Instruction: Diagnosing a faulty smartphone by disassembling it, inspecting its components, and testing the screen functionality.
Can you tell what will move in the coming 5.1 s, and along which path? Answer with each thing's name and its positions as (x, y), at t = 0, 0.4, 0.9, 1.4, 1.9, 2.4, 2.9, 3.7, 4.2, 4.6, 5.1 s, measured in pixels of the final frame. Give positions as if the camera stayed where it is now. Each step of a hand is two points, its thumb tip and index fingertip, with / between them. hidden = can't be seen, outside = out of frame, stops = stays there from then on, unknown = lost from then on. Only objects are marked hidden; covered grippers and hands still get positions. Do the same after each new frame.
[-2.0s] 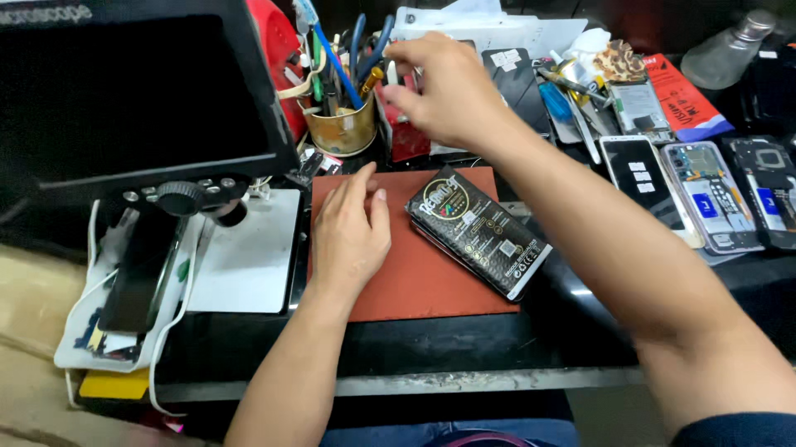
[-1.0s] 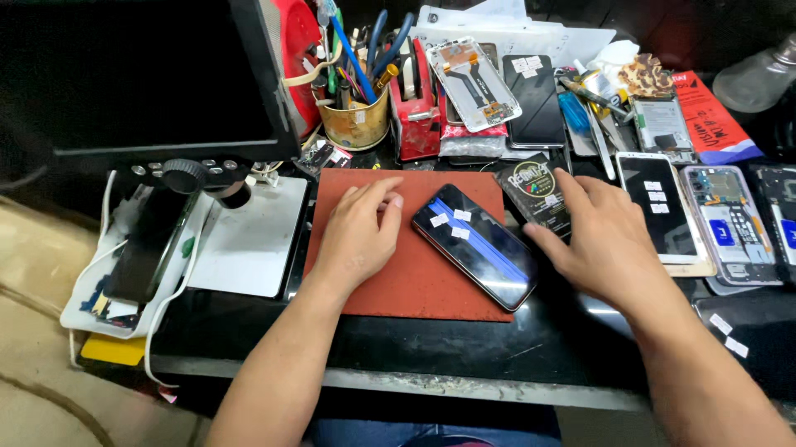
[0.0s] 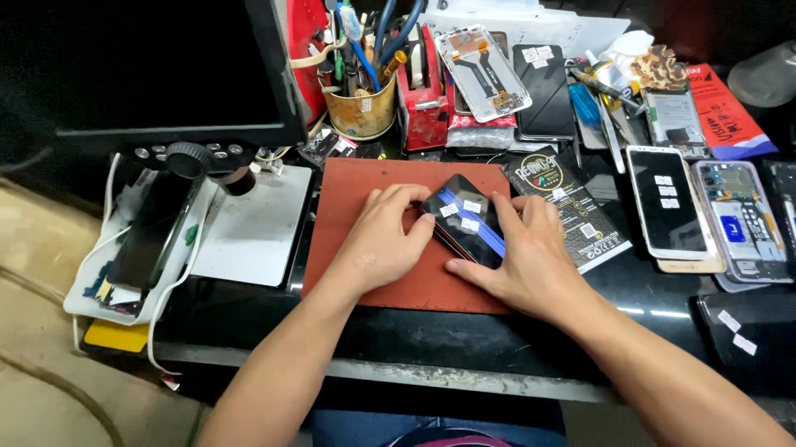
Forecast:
red smartphone with white stickers: (479, 228) (489, 219) (479, 218) (487, 216) (487, 219) (486, 220) (487, 221) (498, 215) (470, 190) (368, 180) (363, 184)
black phone case: hidden hidden hidden hidden hidden hidden hidden hidden hidden (488, 233) (446, 237)
left hand: (426, 215)/(430, 196) (434, 206)/(447, 177) (457, 205)/(460, 199) (446, 203)/(455, 193) (448, 203)/(460, 194) (448, 206)/(460, 197) (452, 211)/(461, 203) (468, 237)/(470, 178) (454, 217)/(447, 166) (367, 179)/(401, 174) (359, 171)/(406, 171)
right hand: (450, 270)/(487, 201) (455, 254)/(502, 180) (461, 247)/(512, 173) (479, 235)/(519, 184) (476, 237)/(510, 174) (478, 240)/(507, 177) (478, 246)/(492, 181) (488, 238)/(497, 180) (509, 214)/(503, 161) (571, 185)/(570, 185) (482, 246)/(485, 246)

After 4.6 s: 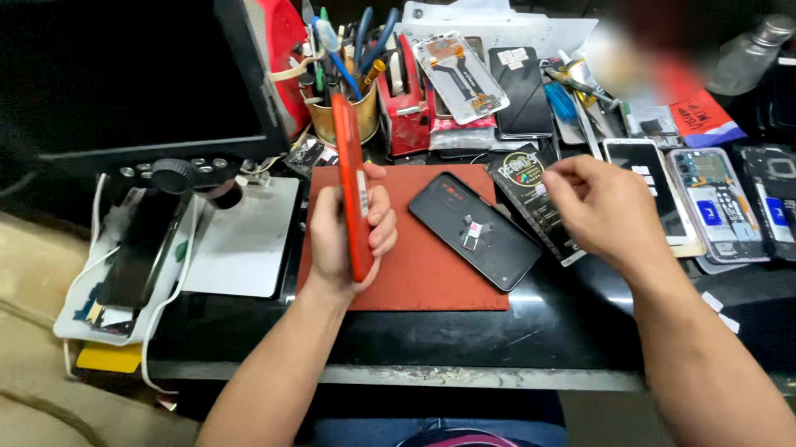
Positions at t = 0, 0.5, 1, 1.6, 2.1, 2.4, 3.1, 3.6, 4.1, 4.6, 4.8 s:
red smartphone with white stickers: (352, 186) (347, 191) (355, 194) (446, 235) (406, 198) (381, 194) (338, 180) (360, 177) (389, 196) stops
black phone case: (474, 231) (433, 237) stops
small thin metal blade: hidden hidden hidden hidden hidden hidden (403, 109) (411, 110) (417, 179) stops
left hand: (350, 185)/(383, 178) (342, 178)/(388, 175) (349, 180)/(397, 181) (436, 212)/(440, 211) (388, 178)/(406, 193) (363, 171)/(404, 178) (302, 164)/(362, 159) (337, 162)/(356, 141) (405, 214)/(367, 133) (412, 216)/(361, 129) (414, 217)/(356, 129)
right hand: (549, 180)/(549, 180) (468, 244)/(471, 244) (506, 208)/(508, 213) (510, 209)/(485, 183) (490, 194)/(481, 192) (450, 168)/(447, 169) (416, 90)/(390, 105) (417, 134)/(429, 120) (428, 177)/(425, 175) (415, 179)/(413, 176) (418, 182)/(416, 179)

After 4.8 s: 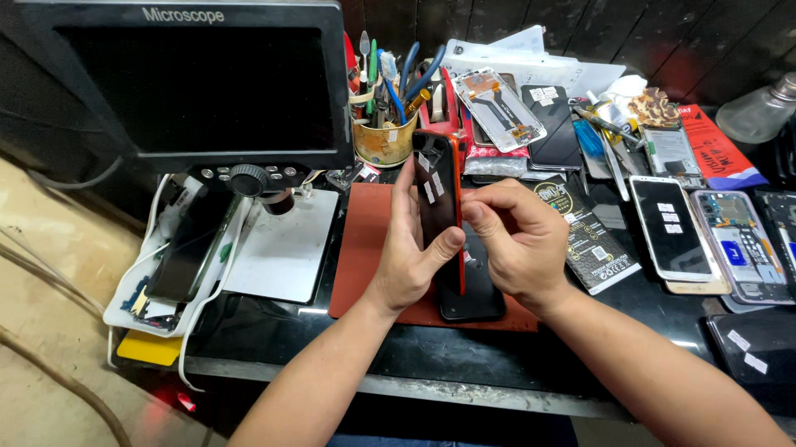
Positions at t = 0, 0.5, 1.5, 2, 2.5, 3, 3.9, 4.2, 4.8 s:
red smartphone with white stickers: (440, 211) (430, 206) (446, 207) (432, 207) (444, 225) (453, 253) (414, 200) (415, 202) (421, 200)
left hand: (465, 234)/(412, 150) (461, 225)/(394, 154) (485, 234)/(407, 157) (474, 215)/(400, 156) (448, 217)/(421, 161) (433, 231)/(465, 186) (404, 201)/(412, 178) (405, 202)/(412, 176) (409, 200)/(419, 184)
right hand: (470, 202)/(467, 199) (469, 202)/(467, 200) (501, 166)/(495, 142) (458, 282)/(493, 175) (472, 276)/(464, 198) (505, 131)/(497, 123) (630, 155)/(624, 151) (630, 141)/(624, 141) (617, 140)/(634, 145)

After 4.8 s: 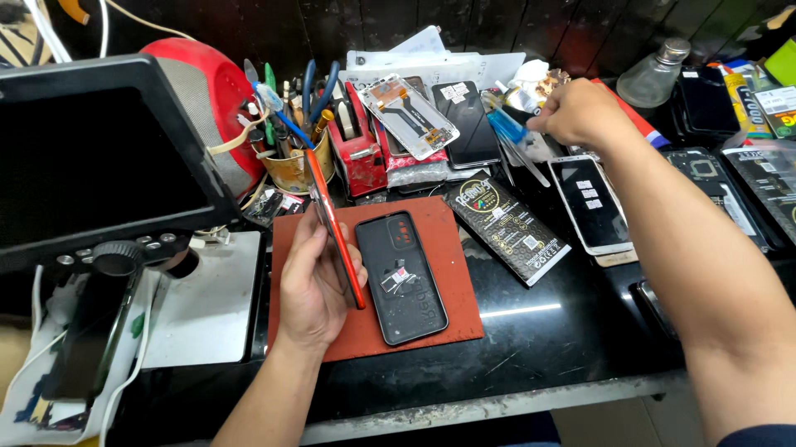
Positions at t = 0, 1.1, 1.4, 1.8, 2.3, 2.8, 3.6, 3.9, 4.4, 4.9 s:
red smartphone with white stickers: (336, 227) (371, 241) (362, 251) (334, 226) (332, 233) (325, 238) (326, 237) (330, 239) (334, 241) (349, 251)
black-handled pry tool: (529, 117) (516, 157) (456, 233) (412, 252) (417, 286) (423, 287) (427, 278) (427, 280) (428, 276) (445, 227)
left hand: (323, 230)/(331, 211) (339, 253)/(297, 235) (336, 251)/(307, 233) (336, 227)/(313, 197) (323, 224)/(304, 196) (327, 224)/(298, 196) (327, 227)/(297, 199) (337, 227)/(304, 197) (345, 235)/(303, 204) (363, 249)/(325, 208)
right hand: (528, 126)/(545, 128) (506, 160)/(505, 157) (413, 277)/(398, 223) (379, 252)/(368, 239) (401, 285)/(386, 278) (396, 289)/(380, 279) (404, 279)/(390, 277) (401, 283)/(385, 276) (404, 275)/(388, 266) (427, 225)/(406, 210)

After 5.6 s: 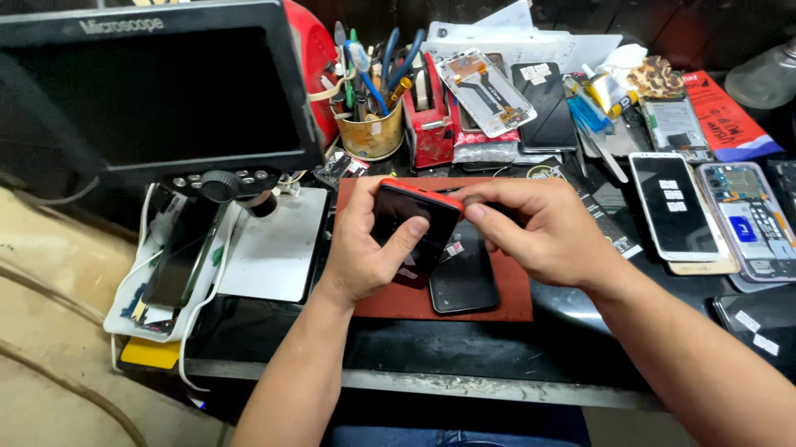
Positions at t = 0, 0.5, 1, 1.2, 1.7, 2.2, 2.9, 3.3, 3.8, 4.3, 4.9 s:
red smartphone with white stickers: (414, 231) (430, 217) (428, 223) (432, 217) (431, 218) (437, 210) (417, 214) (419, 218) (425, 223) (424, 221) (466, 173)
black-handled pry tool: (504, 212) (511, 196) (512, 212) (514, 208) (513, 208) (499, 221) (491, 232) (499, 233) (509, 234) (505, 241) (497, 263)
left hand: (423, 220)/(404, 186) (433, 220)/(417, 152) (406, 208)/(428, 191) (402, 220)/(429, 190) (397, 227)/(426, 193) (463, 242)/(400, 151) (452, 240)/(390, 162) (455, 244)/(389, 173) (453, 254)/(395, 181) (451, 249)/(387, 178) (445, 220)/(359, 159)
right hand: (472, 210)/(452, 205) (481, 187)/(472, 180) (490, 180)/(481, 174) (492, 179)/(485, 171) (493, 179)/(485, 170) (481, 182)/(474, 172) (468, 224)/(446, 204) (469, 229)/(449, 213) (476, 236)/(453, 221) (470, 232)/(459, 216) (528, 210)/(524, 199)

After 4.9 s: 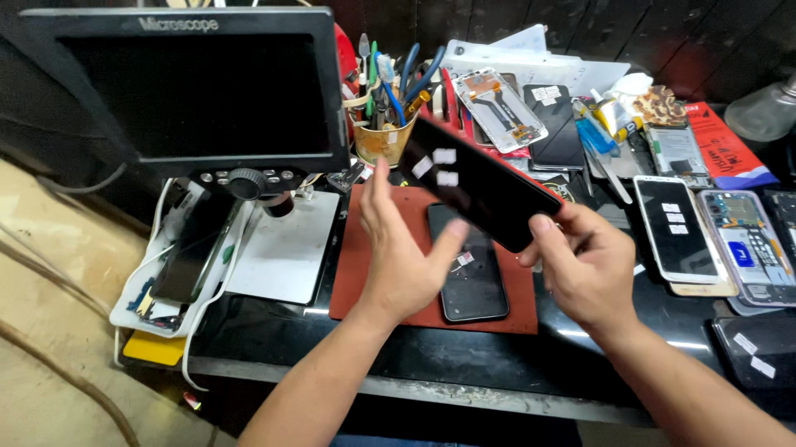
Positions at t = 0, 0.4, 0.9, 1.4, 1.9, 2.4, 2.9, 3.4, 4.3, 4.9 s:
red smartphone with white stickers: (480, 183) (405, 215) (429, 212) (436, 216) (446, 218) (446, 218) (448, 220) (441, 212) (417, 211) (403, 213)
black-handled pry tool: (508, 270) (502, 283) (527, 221) (534, 225) (536, 219) (537, 219) (530, 225) (517, 217) (493, 201) (478, 192)
left hand: (459, 226)/(379, 163) (449, 225)/(390, 176) (466, 247)/(397, 168) (468, 254)/(405, 174) (471, 261)/(416, 167) (467, 252)/(414, 169) (462, 249)/(418, 175) (456, 239)/(410, 167) (465, 239)/(390, 160) (426, 209)/(366, 168)
right hand: (539, 221)/(534, 210) (464, 295)/(462, 251) (496, 213)/(475, 196) (498, 219)/(462, 193) (503, 220)/(473, 195) (502, 221)/(484, 234) (507, 222)/(474, 203) (494, 213)/(475, 200) (461, 192)/(452, 178) (454, 182)/(437, 180)

